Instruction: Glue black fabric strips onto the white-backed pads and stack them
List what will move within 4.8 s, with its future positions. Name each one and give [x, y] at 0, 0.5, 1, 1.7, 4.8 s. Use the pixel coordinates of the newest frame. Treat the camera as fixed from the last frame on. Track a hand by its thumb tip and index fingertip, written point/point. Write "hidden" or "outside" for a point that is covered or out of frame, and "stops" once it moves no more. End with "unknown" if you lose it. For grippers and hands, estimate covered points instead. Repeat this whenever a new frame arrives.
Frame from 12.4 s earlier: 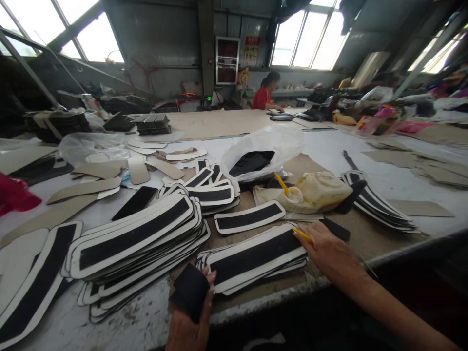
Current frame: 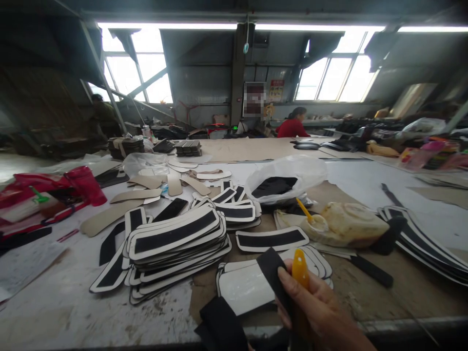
yellow-handled glue brush: [300, 283] [261, 272] [244, 271] [241, 275] [366, 314]
bundle of black fabric strips: hidden [195, 289] [198, 285] [199, 284] [198, 302]
white rounded pad: [252, 283] [256, 265] [249, 256] [258, 259] [282, 306]
black fabric strip: [276, 278] [257, 298] [245, 306] [253, 293] [281, 307]
right hand: [279, 271]/[278, 284] [250, 286]/[264, 296] [236, 284]/[245, 292] [237, 276]/[243, 282] [327, 290]/[331, 302]

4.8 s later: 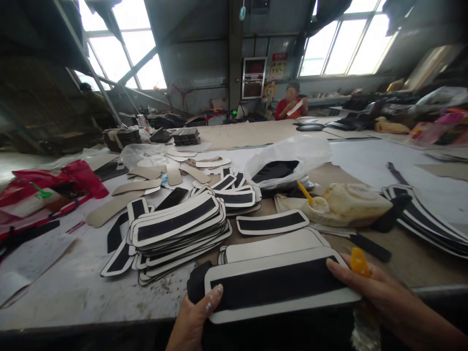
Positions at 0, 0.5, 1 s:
bundle of black fabric strips: [198, 283] [200, 278] [202, 274]
white rounded pad: [278, 285] [268, 280] [277, 286]
black fabric strip: [278, 285] [268, 282] [277, 286]
right hand: [324, 268]/[328, 278] [337, 258]/[335, 280] [329, 272]/[326, 286]

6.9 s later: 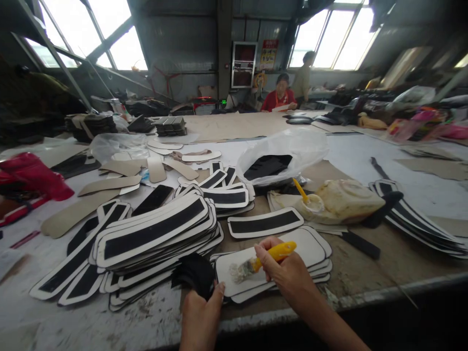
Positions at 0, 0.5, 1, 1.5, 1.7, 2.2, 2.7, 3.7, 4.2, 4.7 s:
yellow-handled glue brush: [265, 258] [312, 249] [347, 255] [262, 277] [292, 276] [252, 320] [257, 345] [279, 344] outside [305, 323]
bundle of black fabric strips: [195, 274] [193, 277] [191, 280] [189, 283] [189, 284] outside outside outside [173, 344] outside
black fabric strip: hidden hidden hidden hidden hidden hidden [206, 309] [228, 323] [233, 338] [244, 344]
right hand: [257, 245]/[261, 258] [305, 238]/[307, 248] [331, 244]/[329, 250] [258, 266]/[259, 275] [276, 262]/[281, 275] [218, 300]/[229, 317] [214, 338]/[232, 346] [238, 307]/[245, 290] [249, 348]/outside [274, 305]/[266, 302]

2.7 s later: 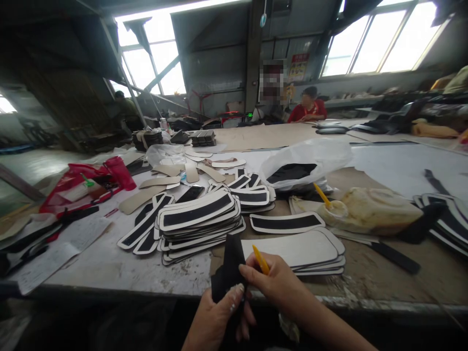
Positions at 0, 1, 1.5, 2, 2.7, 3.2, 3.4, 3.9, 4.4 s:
yellow-handled glue brush: [269, 278] [284, 273] [274, 261] [303, 263] [307, 279] [301, 269] [277, 239] [256, 239] [256, 240]
bundle of black fabric strips: [225, 283] [225, 284] [211, 280] [192, 278] [237, 260] [217, 256] [217, 248] stops
black fabric strip: [235, 255] [249, 264] [253, 270] [260, 279] [283, 294] [284, 292] [272, 264] [267, 256] [271, 259]
left hand: [243, 283]/[248, 300] [224, 277]/[249, 310] [220, 278]/[230, 286] [213, 284]/[208, 278] [263, 283]/[252, 272] [241, 256]/[235, 261] [242, 250]/[238, 251] stops
right hand: [240, 268]/[252, 277] [257, 246]/[263, 246] [263, 251]/[264, 264] [282, 251]/[277, 254] [287, 269]/[277, 277] [281, 273]/[293, 281] [263, 247]/[273, 253] [253, 244]/[257, 245] [256, 249]/[259, 247]

